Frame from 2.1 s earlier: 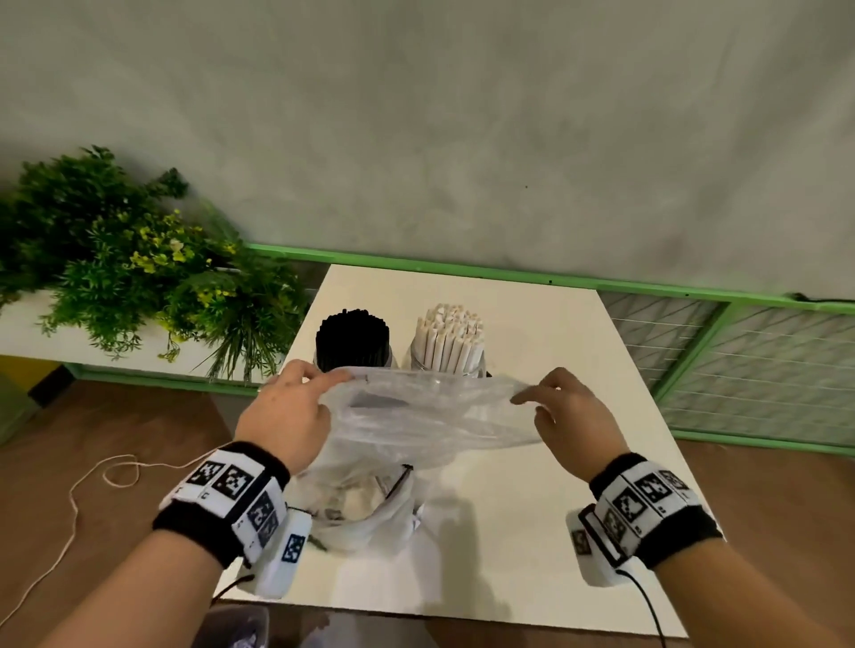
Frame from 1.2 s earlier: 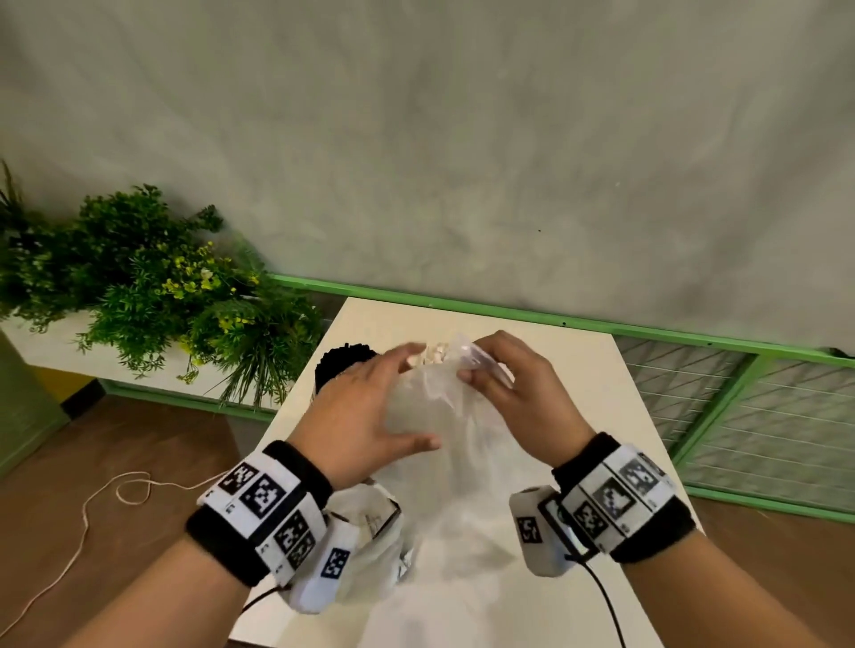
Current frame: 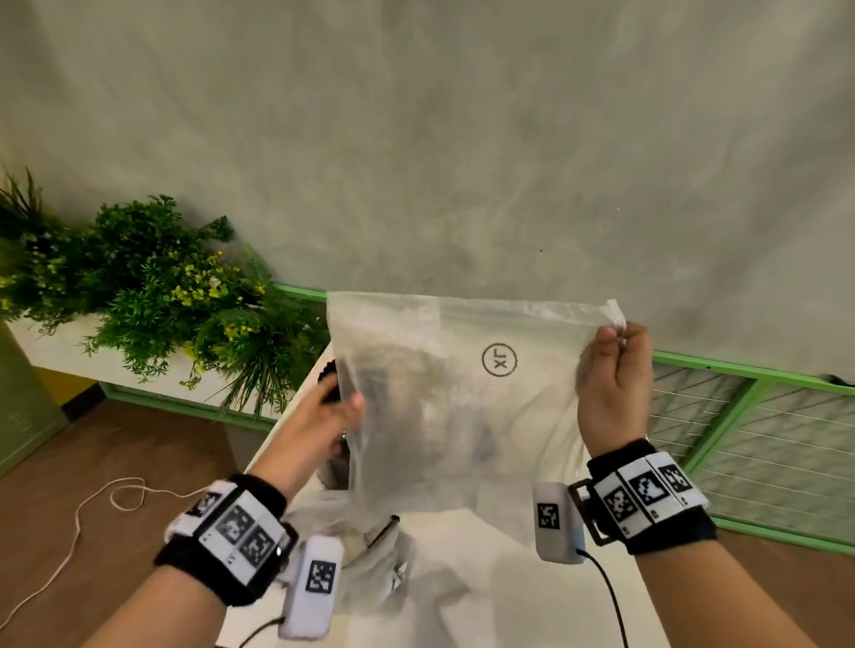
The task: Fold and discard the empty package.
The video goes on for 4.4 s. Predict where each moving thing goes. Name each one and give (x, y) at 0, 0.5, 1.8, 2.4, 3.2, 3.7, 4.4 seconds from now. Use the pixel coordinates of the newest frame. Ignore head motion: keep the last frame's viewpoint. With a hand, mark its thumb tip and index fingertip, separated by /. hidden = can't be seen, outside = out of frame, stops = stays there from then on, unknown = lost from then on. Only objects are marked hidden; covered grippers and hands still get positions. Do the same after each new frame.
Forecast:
translucent plastic bag marked XL: (461, 401) (435, 403) (407, 459) (410, 467) (429, 482) (422, 449) (430, 451)
left hand: (360, 395)/(347, 372) (331, 417)/(347, 420) (294, 516)/(297, 515) (321, 474)/(331, 433) (376, 426)/(403, 424) (409, 414)/(423, 413) (456, 490)/(422, 448)
right hand: (607, 329)/(600, 337) (500, 473)/(493, 456) (496, 493)/(495, 494) (489, 502)/(485, 430) (443, 480)/(459, 397) (403, 512)/(435, 437) (408, 476)/(429, 443)

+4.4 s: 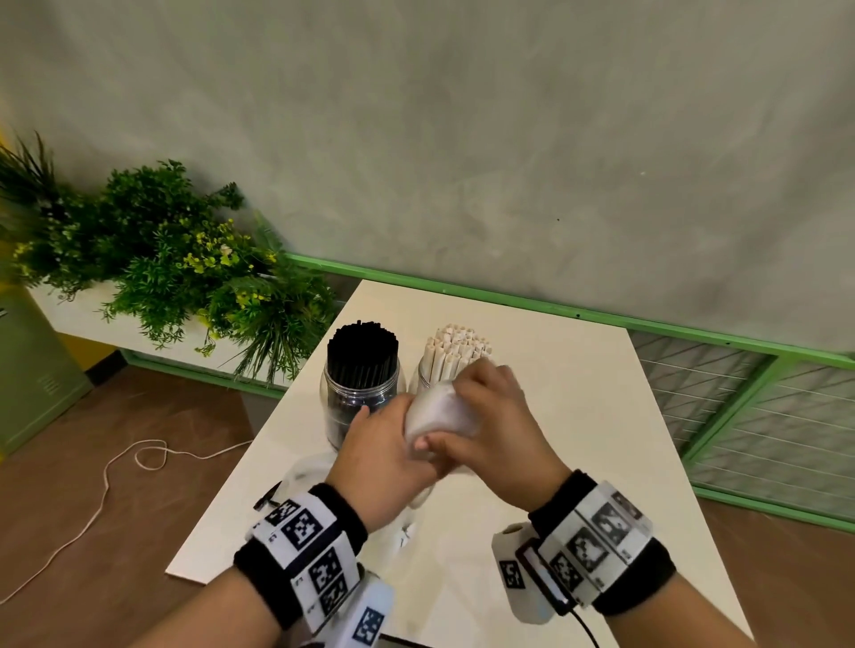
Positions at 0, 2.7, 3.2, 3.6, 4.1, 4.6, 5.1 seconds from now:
translucent plastic bag marked XL: (438, 414) hidden hidden outside stops
frosted Dazy bag with black zipper: (314, 481) (314, 481) (314, 481) (314, 481) (327, 491) (414, 502) (420, 505)

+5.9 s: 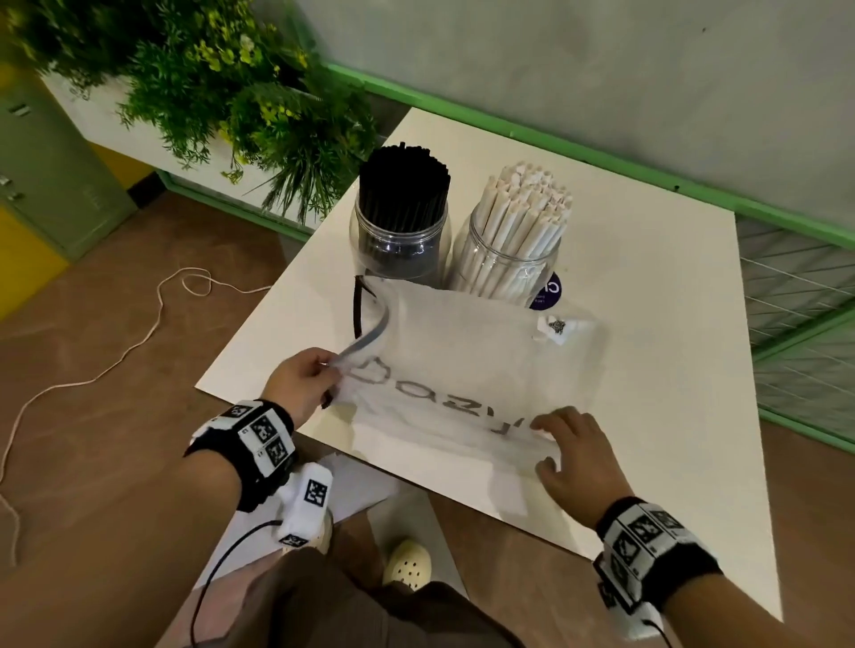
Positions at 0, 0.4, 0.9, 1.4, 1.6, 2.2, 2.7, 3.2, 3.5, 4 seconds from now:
frosted Dazy bag with black zipper: (461, 374) (466, 391) (443, 423) (453, 414) (450, 403) (443, 398) (410, 385) (416, 366) (432, 379) (433, 379)
left hand: (333, 372)/(339, 372) (373, 421)/(339, 421) (348, 468)/(379, 385) (372, 454)/(378, 417) (348, 388)/(332, 400) (314, 397)/(298, 357) (388, 411)/(368, 398) (426, 357)/(421, 356) (454, 378)/(449, 370) (430, 375)/(417, 362)
right hand: (548, 459)/(533, 429) (457, 472)/(453, 412) (490, 441)/(485, 447) (497, 420)/(510, 449) (543, 453)/(549, 454) (469, 444)/(476, 386) (470, 382)/(456, 356) (434, 398)/(461, 321) (438, 407)/(444, 365) (436, 396)/(445, 364)

